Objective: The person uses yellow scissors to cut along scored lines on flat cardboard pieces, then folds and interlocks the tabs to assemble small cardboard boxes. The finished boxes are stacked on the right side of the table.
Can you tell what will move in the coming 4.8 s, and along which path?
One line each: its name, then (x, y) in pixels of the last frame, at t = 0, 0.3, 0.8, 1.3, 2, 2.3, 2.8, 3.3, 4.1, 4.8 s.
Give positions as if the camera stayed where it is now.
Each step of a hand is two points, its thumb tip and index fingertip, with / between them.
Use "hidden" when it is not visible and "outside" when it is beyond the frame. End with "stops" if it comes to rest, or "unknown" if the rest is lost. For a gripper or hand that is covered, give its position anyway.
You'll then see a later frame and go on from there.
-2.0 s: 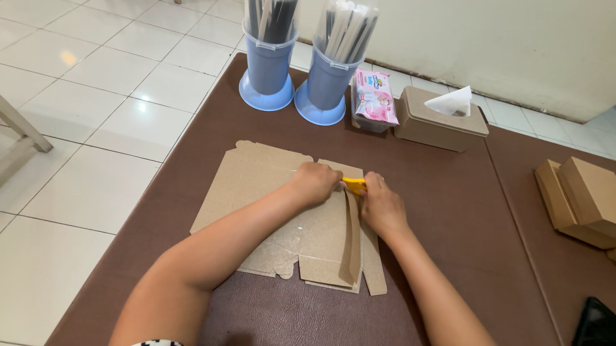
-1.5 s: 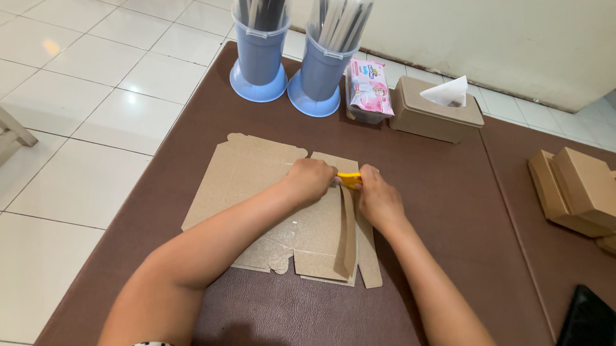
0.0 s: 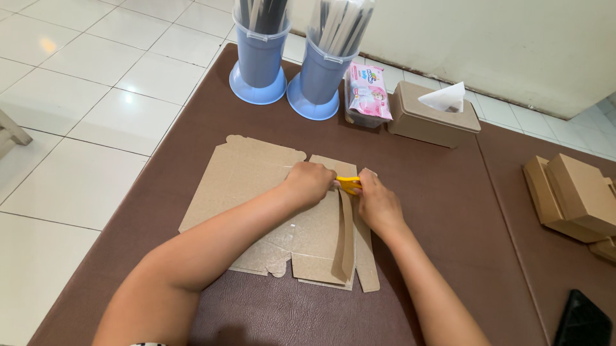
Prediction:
yellow scissors: (347, 183) (347, 180) (345, 187) (344, 191) (344, 198) (345, 198) (346, 195) (345, 196) (346, 192) (345, 200)
left hand: (335, 185)/(324, 183) (334, 182)/(326, 181) (329, 193)/(321, 192) (333, 192)/(324, 190) (317, 199)/(321, 197) (319, 199)/(322, 195) (321, 194)/(324, 191) (321, 197)/(323, 193) (322, 193)/(324, 190) (325, 202)/(323, 200)
right hand: (361, 190)/(363, 180) (360, 187)/(362, 179) (360, 193)/(361, 186) (361, 198)/(359, 190) (358, 205)/(359, 195) (360, 205)/(361, 196) (362, 203)/(361, 192) (358, 202)/(361, 194) (361, 199)/(361, 188) (361, 207)/(362, 199)

